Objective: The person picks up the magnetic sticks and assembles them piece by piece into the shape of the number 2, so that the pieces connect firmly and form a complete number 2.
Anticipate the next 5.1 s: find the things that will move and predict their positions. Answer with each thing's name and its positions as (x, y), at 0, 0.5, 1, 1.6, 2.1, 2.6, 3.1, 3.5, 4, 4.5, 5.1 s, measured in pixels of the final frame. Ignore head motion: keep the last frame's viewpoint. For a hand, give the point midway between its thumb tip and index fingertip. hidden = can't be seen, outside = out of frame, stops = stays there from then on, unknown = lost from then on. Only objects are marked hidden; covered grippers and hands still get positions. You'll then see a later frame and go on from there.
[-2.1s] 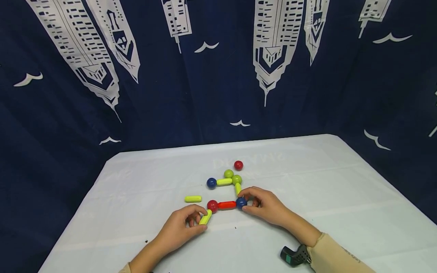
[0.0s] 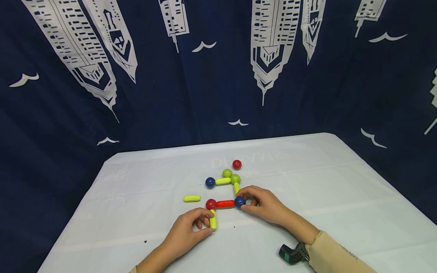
green magnetic ball: (227, 174) (227, 174) (227, 174) (227, 174) (227, 174) (227, 173) (220, 166) (206, 182) (202, 224) (206, 232) (207, 233)
left hand: (218, 224) (218, 223) (214, 201) (225, 164) (233, 169) (233, 173) (226, 166) (212, 182) (209, 224) (213, 230) (213, 232)

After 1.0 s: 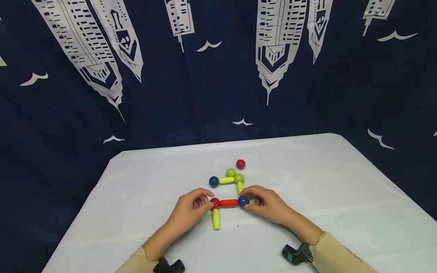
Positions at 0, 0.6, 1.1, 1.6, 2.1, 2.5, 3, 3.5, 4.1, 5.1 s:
green magnetic ball: (231, 173) (231, 173) (231, 173) (231, 173) (224, 166) (210, 181) (206, 223) (210, 231) (210, 231) (214, 231)
left hand: (218, 200) (229, 163) (236, 169) (236, 172) (229, 165) (215, 181) (212, 223) (216, 229) (216, 231) (219, 231)

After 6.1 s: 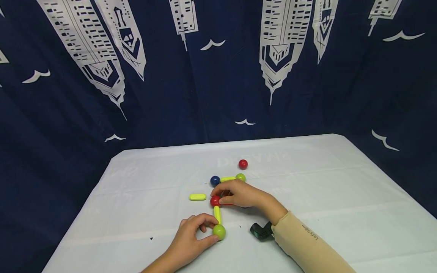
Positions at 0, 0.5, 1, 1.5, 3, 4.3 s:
yellow-green magnetic stick: (218, 215) (218, 215) (218, 215) (218, 215) (218, 215) (218, 204)
yellow-green magnetic stick: (197, 197) (197, 197) (197, 197) (198, 194) (235, 227) (235, 217)
green magnetic ball: (219, 232) (219, 232) (218, 231) (218, 232) (220, 231) (219, 219)
magnetic stick-and-ball assembly: (229, 203) (229, 203) (229, 203) (229, 203) (230, 201) (229, 192)
left hand: (224, 230) (224, 230) (224, 230) (224, 230) (225, 230) (224, 218)
right hand: (220, 200) (216, 197) (207, 198) (209, 194) (246, 225) (247, 163)

